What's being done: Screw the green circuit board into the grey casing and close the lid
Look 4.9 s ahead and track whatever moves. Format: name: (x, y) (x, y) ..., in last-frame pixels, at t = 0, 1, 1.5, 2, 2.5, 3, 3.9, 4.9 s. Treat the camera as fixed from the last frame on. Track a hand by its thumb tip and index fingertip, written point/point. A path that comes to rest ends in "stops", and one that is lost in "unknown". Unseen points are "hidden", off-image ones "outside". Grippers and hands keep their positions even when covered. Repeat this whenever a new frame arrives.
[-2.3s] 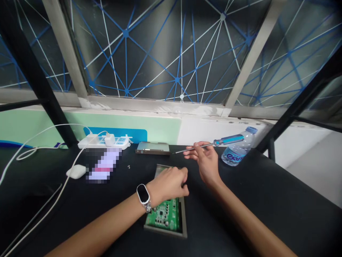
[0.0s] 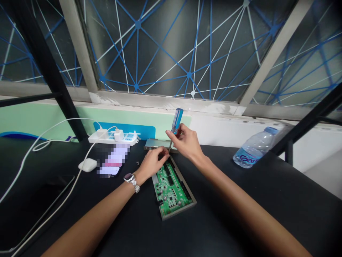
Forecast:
left hand: (169, 155)/(168, 156) (169, 156)/(171, 155) (170, 152)/(175, 151) (172, 152)/(172, 152) (175, 150)/(175, 152) (170, 153)/(171, 151) (174, 152)/(174, 155) (172, 152)/(171, 155)
right hand: (168, 132)/(177, 136) (170, 132)/(174, 137) (170, 133)/(168, 138) (168, 139)/(171, 142) (167, 140)/(168, 141) (170, 141)/(171, 142) (165, 140)/(168, 143) (164, 142)/(165, 144)

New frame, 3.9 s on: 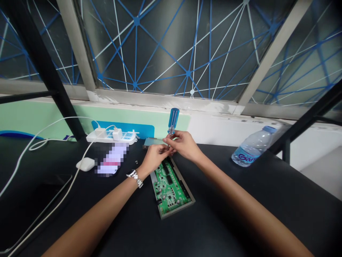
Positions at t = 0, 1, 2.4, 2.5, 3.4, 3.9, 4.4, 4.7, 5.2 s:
blue-handled screwdriver: (172, 133) (169, 133) (169, 132) (170, 132) (201, 153) (202, 156) (202, 158) (203, 160) (208, 158)
tiny metal screw: hidden hidden hidden hidden hidden (165, 165) (165, 164) (165, 163) (153, 153)
left hand: (173, 151)/(173, 154) (171, 151)/(170, 154) (170, 152)/(171, 151) (169, 152)/(169, 152) (160, 168)/(162, 166) (162, 166)/(164, 168) (162, 163)/(164, 165) (162, 164)/(164, 166) (150, 153)/(151, 155)
right hand: (164, 139)/(167, 142) (162, 141)/(164, 143) (166, 142)/(168, 142) (167, 142)/(167, 142) (188, 156)/(193, 155) (188, 159)/(193, 158) (188, 157)/(191, 161) (188, 158)/(191, 163) (193, 154)/(195, 157)

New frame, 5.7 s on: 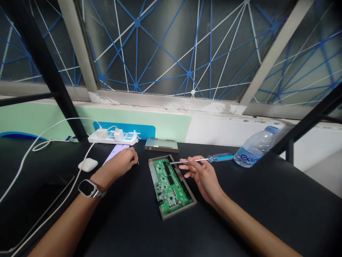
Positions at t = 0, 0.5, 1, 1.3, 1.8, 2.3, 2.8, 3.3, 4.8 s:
blue-handled screwdriver: (206, 159) (204, 155) (168, 127) (161, 130) (164, 132) stops
left hand: (134, 160)/(136, 163) (149, 159)/(154, 156) (163, 154)/(167, 155) (160, 153)/(162, 155) (161, 154)/(164, 155) (162, 154)/(164, 153) (159, 158)/(166, 156) (157, 158)/(166, 155) (162, 152)/(168, 150)
right hand: (189, 158)/(193, 160) (189, 157)/(193, 158) (162, 137)/(164, 139) (157, 139)/(157, 139) (160, 141)/(159, 142) (160, 133)/(169, 137) (161, 131)/(169, 136) (160, 132)/(168, 137) (161, 131)/(161, 135)

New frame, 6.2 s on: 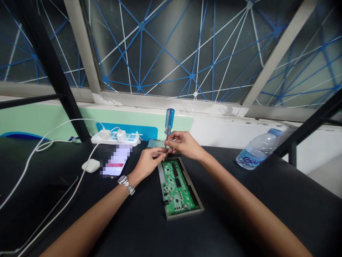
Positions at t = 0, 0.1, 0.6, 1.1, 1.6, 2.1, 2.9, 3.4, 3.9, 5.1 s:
blue-handled screwdriver: (167, 133) (167, 134) (167, 135) (168, 134) (167, 134) (167, 134) (168, 134) (170, 134) (201, 146) (208, 158)
left hand: (167, 155)/(170, 153) (166, 154)/(167, 153) (169, 152)/(170, 153) (167, 155)/(169, 153) (168, 153)/(169, 153) (169, 154)/(169, 156) (169, 153)/(171, 154) (163, 152)/(164, 152) (164, 159)/(167, 160) (167, 165)/(169, 166)
right hand: (165, 144)/(168, 143) (164, 144)/(167, 143) (159, 146)/(161, 144) (164, 144)/(169, 144) (162, 145)/(162, 144) (163, 144)/(167, 145) (161, 144)/(163, 145) (168, 142)/(165, 142) (190, 149)/(195, 150) (199, 157)/(199, 159)

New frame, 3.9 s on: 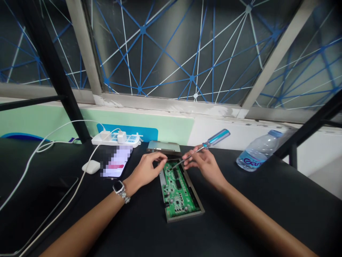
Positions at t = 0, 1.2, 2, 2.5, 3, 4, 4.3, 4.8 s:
blue-handled screwdriver: (202, 148) (210, 158) (208, 159) (209, 160) (206, 161) (202, 176) (193, 164) (193, 164)
tiny metal screw: (169, 171) (171, 166) (162, 155) (143, 164) (142, 164) hidden hidden hidden
left hand: (165, 160)/(168, 161) (167, 166)/(170, 167) (159, 155)/(160, 156) (140, 164)/(142, 165) (142, 166)/(145, 163) (164, 168)/(168, 165) (165, 167)/(168, 163) (163, 161)/(166, 163)
right hand: (191, 151)/(195, 151) (200, 158)/(200, 161) (198, 158)/(197, 159) (197, 160)/(196, 163) (194, 160)/(193, 165) (196, 172)/(203, 181) (192, 171)/(198, 174) (177, 179)/(182, 182)

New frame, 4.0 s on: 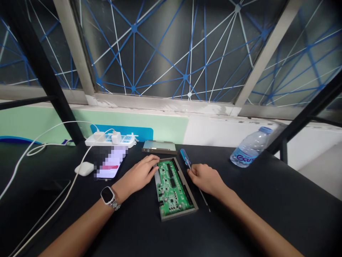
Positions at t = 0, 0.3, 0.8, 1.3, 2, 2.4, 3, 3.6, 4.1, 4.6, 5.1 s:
blue-handled screwdriver: (192, 173) (183, 162) stops
green circuit board: (173, 188) (173, 188) (169, 187) (167, 188) (164, 188) (154, 189) (163, 177) (162, 171) (170, 164) (170, 171) (170, 174)
left hand: (158, 167)/(163, 164) (159, 166)/(162, 162) (157, 160)/(161, 162) (154, 155)/(155, 159) (154, 155)/(155, 159) (154, 154)/(155, 158) (163, 162)/(166, 153) (162, 159)/(163, 151) (154, 158)/(157, 143) (163, 165)/(164, 152) (166, 167)/(167, 153)
right hand: (190, 170)/(197, 179) (186, 169)/(192, 172) (171, 178)/(176, 181) (169, 177)/(174, 182) (166, 177)/(170, 181) (158, 178)/(163, 185) (166, 166)/(169, 176) (166, 172)/(164, 167) (183, 165)/(176, 163) (176, 169)/(167, 163) (171, 183)/(162, 164)

